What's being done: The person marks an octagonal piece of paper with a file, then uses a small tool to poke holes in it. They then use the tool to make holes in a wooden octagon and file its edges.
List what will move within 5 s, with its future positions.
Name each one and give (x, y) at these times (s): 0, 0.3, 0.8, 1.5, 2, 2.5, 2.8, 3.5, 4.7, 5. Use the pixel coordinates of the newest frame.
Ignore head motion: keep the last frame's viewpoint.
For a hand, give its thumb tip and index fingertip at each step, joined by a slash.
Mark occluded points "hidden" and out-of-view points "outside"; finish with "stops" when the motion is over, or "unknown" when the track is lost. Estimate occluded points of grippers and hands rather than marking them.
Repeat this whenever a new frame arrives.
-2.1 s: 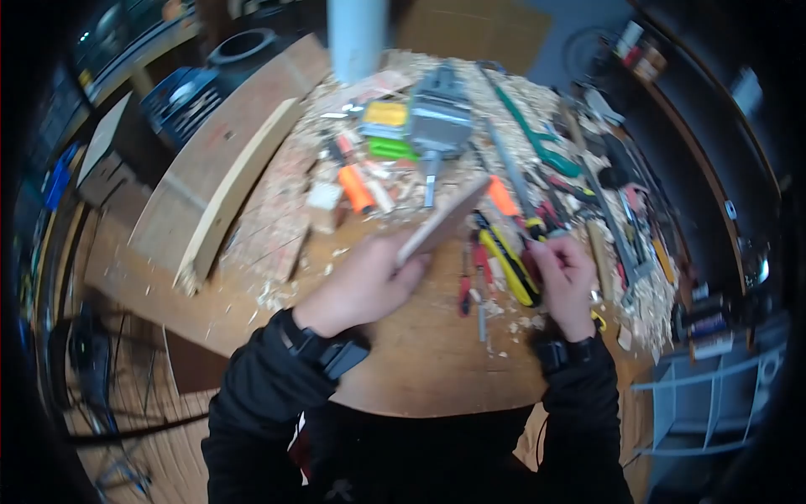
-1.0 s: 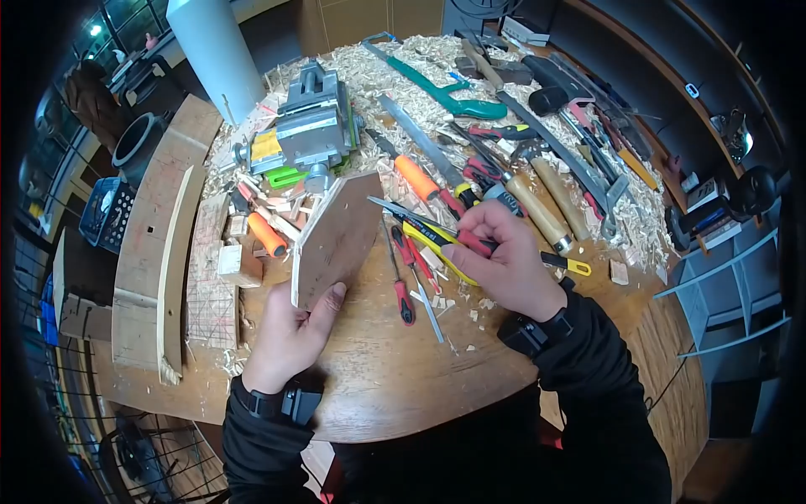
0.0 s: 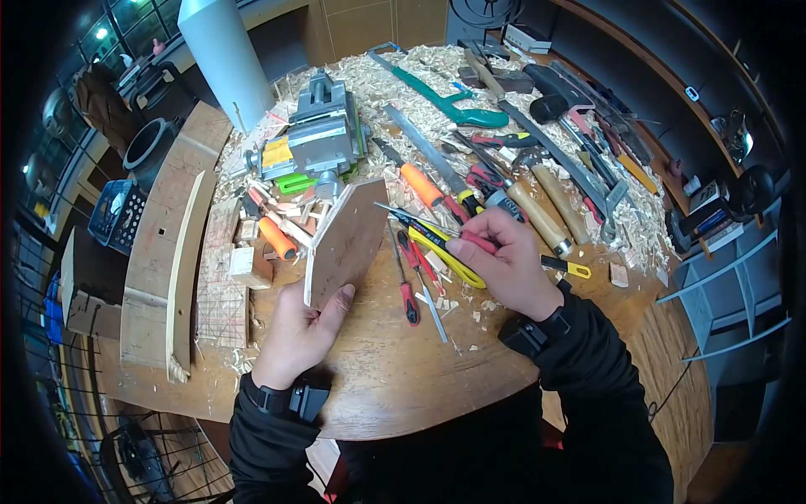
octagonal plywood board with one white face: (346, 243) (347, 244) (346, 244) (346, 244) (349, 247) (355, 251) (353, 251) (356, 253) (360, 259) (377, 266)
flat needle file with red and black handle: (448, 232) (449, 234) (446, 235) (441, 237) (435, 235) (437, 236) (437, 237) (439, 236) (439, 241) (437, 250)
left hand: (348, 292)/(347, 282) (349, 291)/(347, 279) (349, 293)/(348, 282) (350, 295)/(348, 282) (350, 300)/(347, 289) (351, 306)/(346, 294) (352, 304)/(348, 292) (352, 306)/(348, 292) (360, 312)/(353, 288) (351, 323)/(358, 276)
right hand: (455, 242)/(461, 238) (452, 247)/(458, 238) (446, 251)/(454, 245) (451, 246)/(457, 252) (446, 252)/(455, 256) (447, 251)/(450, 255) (448, 250)/(447, 251) (447, 248)/(449, 239) (444, 257)/(445, 255) (440, 266)/(444, 263)

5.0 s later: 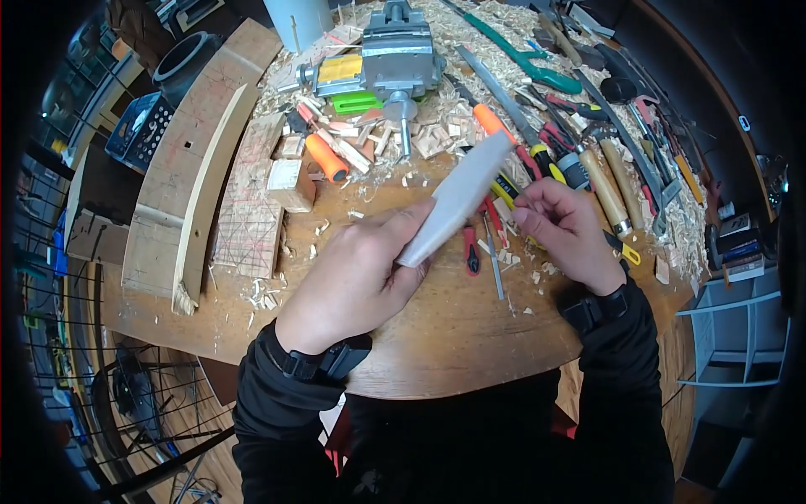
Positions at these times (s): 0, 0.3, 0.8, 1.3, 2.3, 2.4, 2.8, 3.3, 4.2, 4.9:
octagonal plywood board with one white face: (456, 199) (464, 207) (465, 208) (467, 212) (465, 212) (468, 215) (471, 221) (474, 225) stops
left hand: (413, 261)/(430, 207) (405, 265)/(428, 208) (405, 264)/(428, 210) (402, 262)/(434, 206) (401, 260)/(433, 205) (406, 265)/(428, 212) (408, 269)/(428, 216) (412, 274)/(430, 221) (410, 278)/(435, 214) (426, 291)/(434, 223)

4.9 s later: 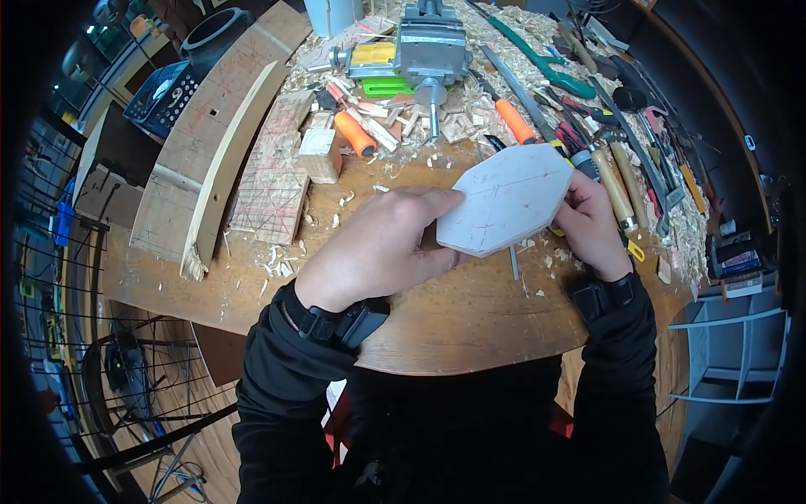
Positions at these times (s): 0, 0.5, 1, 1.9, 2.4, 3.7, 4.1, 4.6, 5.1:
octagonal plywood board with one white face: (504, 199) (504, 199) (504, 200) (504, 204) (501, 207) (507, 205) (510, 204) (518, 198) (465, 205)
flat needle file with red and black handle: hidden hidden hidden hidden hidden hidden hidden (540, 192) (525, 203)
left hand: (450, 260)/(461, 197) (453, 256)/(456, 209) (453, 256)/(456, 207) (456, 261)/(452, 219) (453, 264)/(452, 217) (455, 266)/(458, 210) (467, 272)/(463, 213) (526, 276)/(512, 147) (454, 248)/(475, 169)
right hand: (540, 198)/(533, 187) (543, 198)/(534, 185) (543, 197)/(536, 186) (549, 194)/(540, 178) (551, 193)/(544, 176) (548, 194)/(542, 184) (548, 197)/(541, 196) (556, 198)/(550, 193) (532, 212)/(532, 201)

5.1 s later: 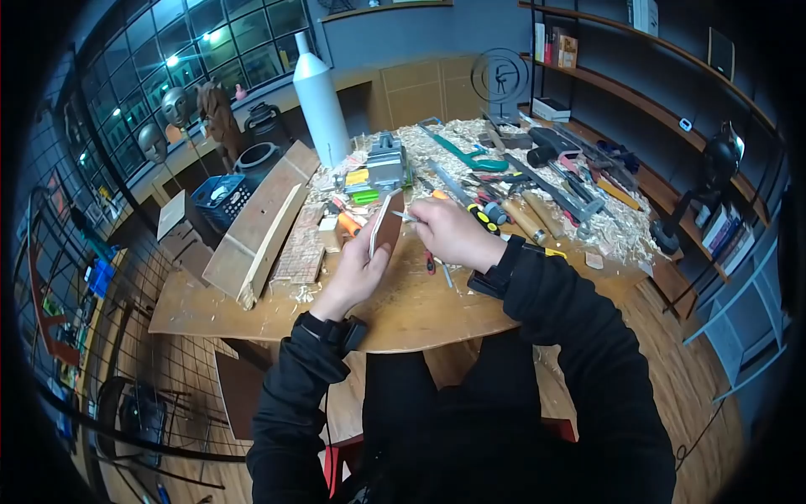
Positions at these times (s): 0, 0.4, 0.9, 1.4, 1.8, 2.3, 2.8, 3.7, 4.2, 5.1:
octagonal plywood board with one white face: (387, 227) (386, 217) (388, 210) (374, 220) (378, 212) (377, 204) (380, 206) (379, 207) (379, 205) (376, 212)
flat needle file with red and black handle: (411, 218) (407, 214) (404, 216) (412, 198) (420, 197) (420, 198) (423, 201) (423, 203) (422, 205) (435, 200)
left hand: (386, 247)/(388, 211) (384, 241)/(388, 204) (388, 215)/(391, 189) (369, 208)/(370, 198) (378, 207)/(376, 192) (376, 214)/(370, 190) (379, 221)/(379, 199) (375, 223)/(375, 205) (376, 216)/(376, 200) (363, 215)/(366, 203)
right hand: (414, 221)/(415, 217) (407, 221)/(414, 229) (402, 220)/(410, 231) (437, 210)/(431, 199) (435, 199)/(440, 198) (436, 202)/(441, 202) (439, 205)/(442, 201) (437, 210)/(441, 205) (443, 212)/(441, 202) (446, 200)/(450, 198)

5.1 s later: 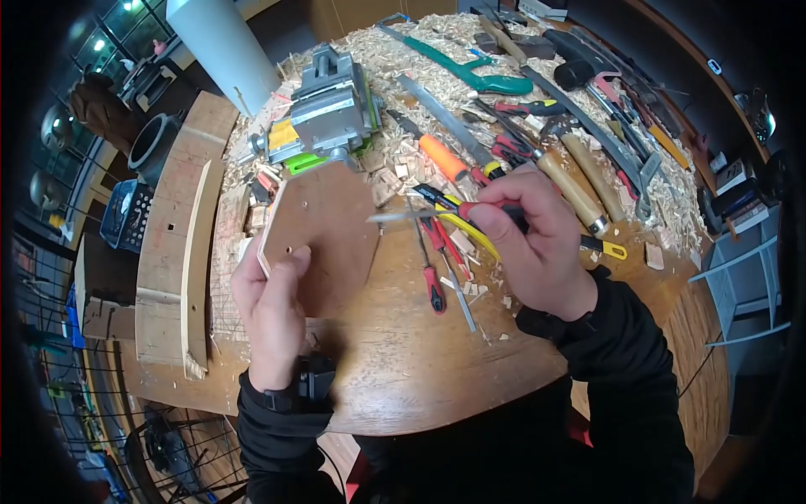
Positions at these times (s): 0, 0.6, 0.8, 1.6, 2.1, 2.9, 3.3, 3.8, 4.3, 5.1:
octagonal plywood board with one white face: (321, 238) (335, 240) (346, 245) (333, 237) (327, 235) (319, 235) stops
flat needle file with red and black handle: (448, 212) (438, 213) (419, 229) (455, 225) (453, 224) (431, 234) (430, 236) (433, 238) (435, 234) (433, 261)
left hand: (297, 256)/(298, 218) (271, 237)/(291, 212) (273, 228)/(302, 212) (253, 226)/(283, 204) (246, 226)/(273, 203) (262, 234)/(283, 215) (261, 233)/(285, 211) (267, 232)/(292, 212) stops
right hand: (475, 212)/(481, 203) (468, 218)/(469, 200) (459, 238)/(456, 217) (484, 217)/(487, 213) (482, 219)/(485, 213) (451, 243)/(466, 232) (452, 244)/(467, 238) (453, 250)/(470, 249) (453, 246)/(461, 236) (452, 269)/(465, 259)

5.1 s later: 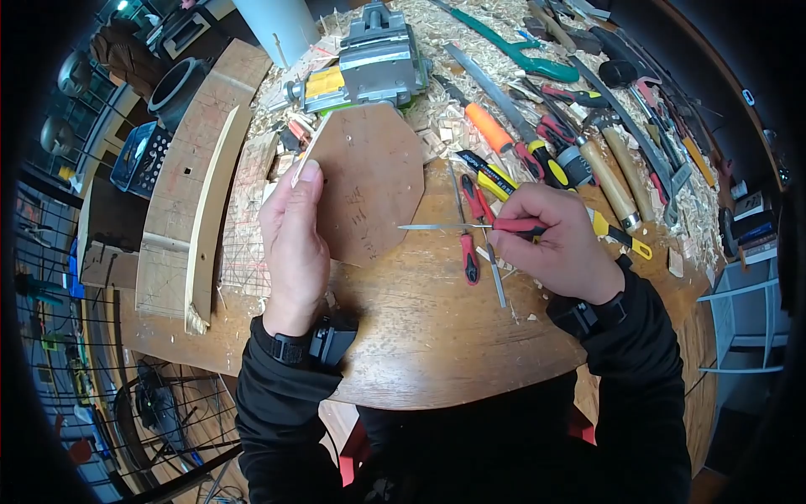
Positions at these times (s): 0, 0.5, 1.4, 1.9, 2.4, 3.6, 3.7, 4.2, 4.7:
octagonal plywood board with one white face: (361, 185) (363, 183) (366, 184) (369, 184) (376, 182) (377, 183) (378, 183) (381, 183) (387, 184)
left hand: (308, 171)/(333, 152) (311, 168)/(338, 146) (318, 171)/(345, 149) (327, 171)/(354, 148) (347, 178)/(376, 162) (355, 179)/(381, 165) (357, 181)/(382, 166) (361, 183)/(385, 168) (370, 189)/(394, 182)

